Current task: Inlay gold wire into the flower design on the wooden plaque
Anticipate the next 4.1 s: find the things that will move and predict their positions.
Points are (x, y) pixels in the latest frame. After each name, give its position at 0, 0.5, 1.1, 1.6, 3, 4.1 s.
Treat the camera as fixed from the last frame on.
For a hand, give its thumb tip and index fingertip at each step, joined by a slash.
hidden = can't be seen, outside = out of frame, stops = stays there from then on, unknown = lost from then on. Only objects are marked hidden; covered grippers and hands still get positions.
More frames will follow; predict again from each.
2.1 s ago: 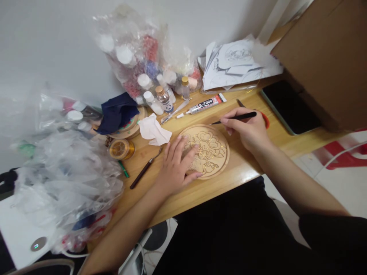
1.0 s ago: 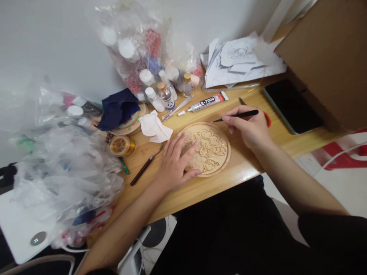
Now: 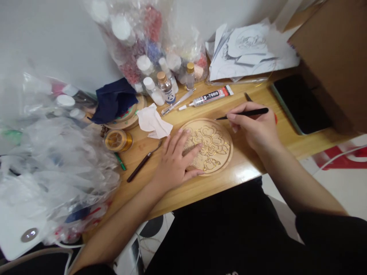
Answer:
black tweezers: (244, 114) (246, 129) (240, 129) (224, 146) (218, 149) (226, 143)
left hand: (205, 172)/(202, 145) (200, 168)/(197, 143) (188, 161)/(192, 144) (205, 169)/(200, 147) (206, 167)/(199, 148) (206, 170)/(200, 148)
right hand: (224, 116)/(230, 117) (225, 128)/(222, 120) (224, 129)/(223, 123) (208, 148)/(204, 141) (208, 151)/(201, 146) (212, 148)/(208, 143)

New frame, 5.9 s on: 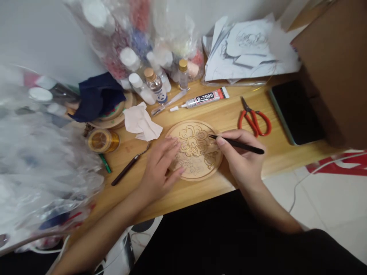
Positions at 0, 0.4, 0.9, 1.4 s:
black tweezers: (237, 144) (264, 190) hidden (242, 103)
left hand: (182, 167)/(184, 145) (202, 174)/(215, 186) (213, 209)/(203, 199) unknown
right hand: (217, 139)/(219, 137) (227, 187)/(232, 191) (267, 176)/(291, 186) (218, 111)/(221, 106)

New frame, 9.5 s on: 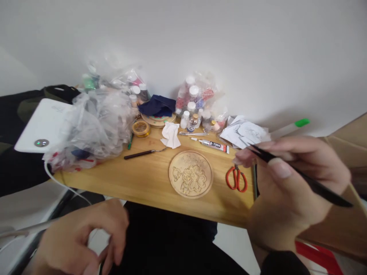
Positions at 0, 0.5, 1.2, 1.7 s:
black tweezers: (284, 188) (259, 191) (275, 192) (270, 201)
left hand: (119, 254)/(127, 235) (172, 207)/(169, 209) (215, 160)/(219, 166) (214, 158)/(220, 166)

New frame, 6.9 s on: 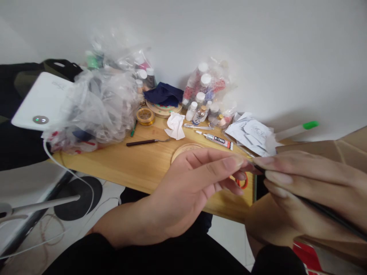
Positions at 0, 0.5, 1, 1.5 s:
right hand: (297, 206)/(276, 179) (281, 202)/(270, 179) unknown

